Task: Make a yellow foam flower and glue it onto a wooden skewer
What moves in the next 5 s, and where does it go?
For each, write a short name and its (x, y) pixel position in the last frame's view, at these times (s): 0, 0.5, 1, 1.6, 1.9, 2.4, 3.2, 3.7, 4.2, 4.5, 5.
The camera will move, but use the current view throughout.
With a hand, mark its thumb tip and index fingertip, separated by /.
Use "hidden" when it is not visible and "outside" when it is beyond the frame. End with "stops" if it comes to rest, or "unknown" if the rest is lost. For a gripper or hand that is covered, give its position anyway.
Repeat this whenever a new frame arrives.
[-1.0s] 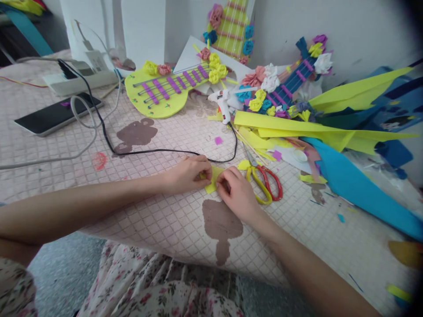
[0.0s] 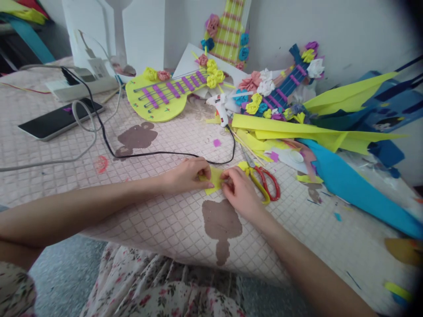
small yellow foam piece: (213, 180) (211, 179) (211, 177) (216, 181) (217, 179) (213, 184) (210, 179) (204, 182) (209, 181) (211, 183) (211, 185)
left hand: (211, 187)/(206, 180) (200, 177)/(203, 173) (206, 178)/(205, 165) (213, 173)/(213, 162) (212, 178)/(212, 175) (211, 178)/(205, 177) (208, 170)/(207, 164) (207, 171)/(207, 164) (198, 184)/(203, 186) (203, 184)/(203, 186) (205, 186)/(204, 188)
right hand: (227, 184)/(223, 182) (224, 184)/(221, 183) (224, 179)/(222, 171) (224, 174)/(227, 176) (226, 171)/(229, 173) (220, 178)/(222, 168) (227, 176)/(223, 168) (222, 187)/(217, 188) (223, 190)/(221, 192) (220, 190)/(220, 191) (219, 194)/(216, 195)

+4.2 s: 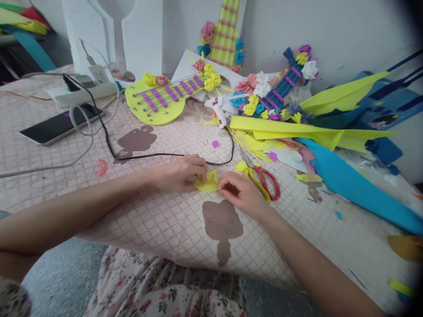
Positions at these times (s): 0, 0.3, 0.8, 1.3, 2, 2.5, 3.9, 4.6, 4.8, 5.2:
left hand: (198, 185)/(203, 187) (203, 185)/(202, 187) (205, 187)/(203, 189) (206, 186)/(203, 187) (204, 185)/(201, 186) (204, 185)/(201, 186) (206, 189)/(206, 187) (208, 196)/(206, 187) (206, 191)/(206, 186) (205, 192)/(204, 190)
right hand: (222, 190)/(221, 192) (220, 191)/(220, 192) (219, 195)/(216, 196) (217, 191)/(219, 193) (219, 189)/(220, 191) (219, 189)/(220, 191) (215, 192)/(216, 190) (216, 190)/(216, 191) (215, 192)/(216, 185) (220, 197)/(221, 197)

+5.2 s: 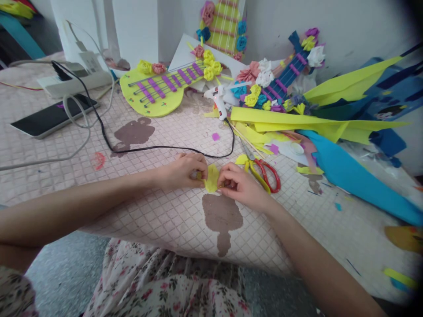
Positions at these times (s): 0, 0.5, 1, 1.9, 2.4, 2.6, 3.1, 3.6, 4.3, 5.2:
right hand: (220, 189)/(221, 190) (217, 186)/(221, 187) (218, 183)/(220, 185) (219, 182)/(219, 184) (218, 182)/(218, 183) (218, 182)/(219, 184) (218, 183)/(218, 183) (217, 184)/(215, 183) (210, 195)/(214, 183) (218, 182)/(218, 183)

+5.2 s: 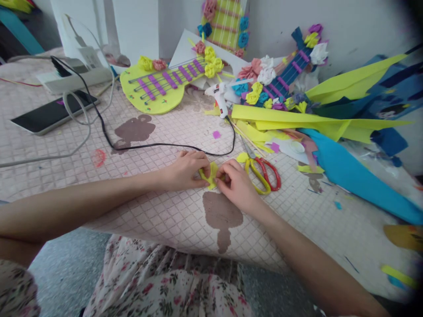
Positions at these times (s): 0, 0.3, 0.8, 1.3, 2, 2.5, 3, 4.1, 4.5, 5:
left hand: (206, 183)/(206, 178) (207, 183)/(206, 178) (214, 187)/(206, 177) (211, 188)/(206, 177) (211, 185)/(207, 176) (207, 178)/(204, 177) (202, 167)/(206, 168) (208, 183)/(213, 168) (206, 171)/(207, 162) (204, 171)/(206, 159)
right hand: (219, 180)/(219, 181) (219, 180)/(219, 181) (219, 180)/(219, 182) (216, 180)/(219, 178) (222, 178)/(219, 179) (224, 178)/(220, 178) (223, 177)/(220, 178) (224, 166)/(226, 163) (230, 173)/(228, 165) (221, 179)/(217, 182)

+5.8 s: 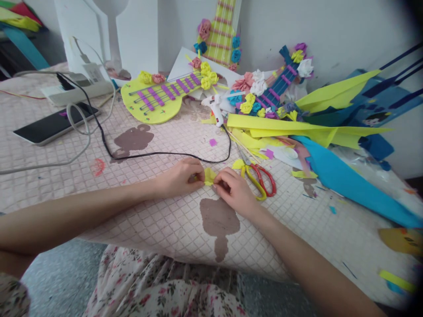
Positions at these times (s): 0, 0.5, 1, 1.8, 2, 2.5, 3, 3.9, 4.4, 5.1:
small yellow foam piece: (209, 178) (210, 177) (209, 176) (208, 177) (208, 177) (209, 177) (209, 178) (214, 169) (207, 177) (205, 179)
left hand: (202, 181)/(201, 184) (203, 181)/(201, 183) (202, 181)/(200, 183) (200, 180)/(204, 182) (203, 180)/(205, 182) (203, 180)/(205, 182) (204, 178)/(204, 169) (213, 174)/(210, 173) (206, 168)/(202, 170) (202, 188)/(205, 180)
right hand: (217, 186)/(215, 188) (216, 184)/(217, 187) (216, 183)/(217, 187) (217, 184)/(214, 183) (216, 183)/(213, 183) (219, 183)/(213, 183) (219, 183)/(216, 177) (220, 172)/(223, 177) (217, 180)/(221, 172) (217, 185)/(214, 187)

